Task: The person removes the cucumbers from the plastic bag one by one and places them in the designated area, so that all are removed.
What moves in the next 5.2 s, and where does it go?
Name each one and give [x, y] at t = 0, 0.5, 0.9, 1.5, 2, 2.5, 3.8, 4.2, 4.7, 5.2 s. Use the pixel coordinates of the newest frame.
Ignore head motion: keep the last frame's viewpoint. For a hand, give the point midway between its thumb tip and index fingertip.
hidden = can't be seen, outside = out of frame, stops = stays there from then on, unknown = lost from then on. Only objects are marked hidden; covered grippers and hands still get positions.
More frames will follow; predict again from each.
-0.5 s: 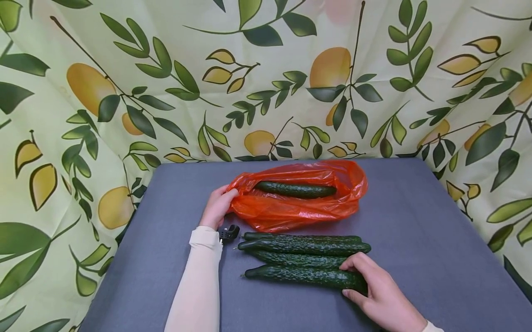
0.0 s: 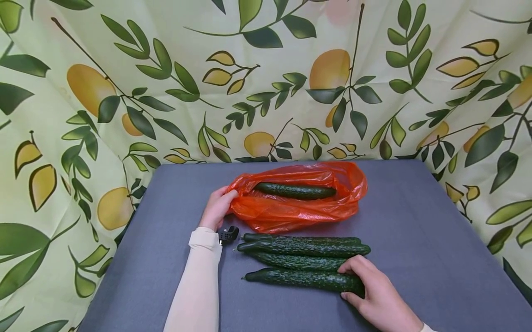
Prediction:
right hand: [342, 289] [341, 292] [334, 255] [299, 191] [308, 195] [309, 198] [316, 198] [321, 201] [313, 198] [308, 204]

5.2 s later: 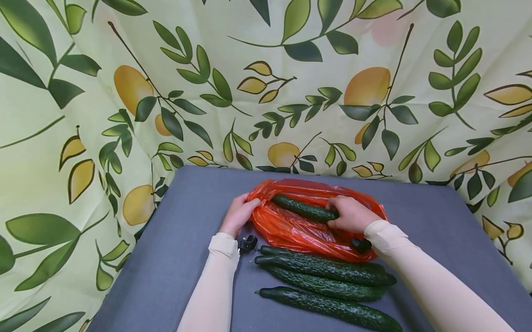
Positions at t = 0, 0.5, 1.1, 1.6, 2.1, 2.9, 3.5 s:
green cucumber: [311, 211] [312, 210] [318, 211] [323, 210] [335, 215] [333, 262] [328, 282]
right hand: [331, 220] [330, 219] [340, 220] [350, 222] [364, 229] [365, 275] [361, 298]

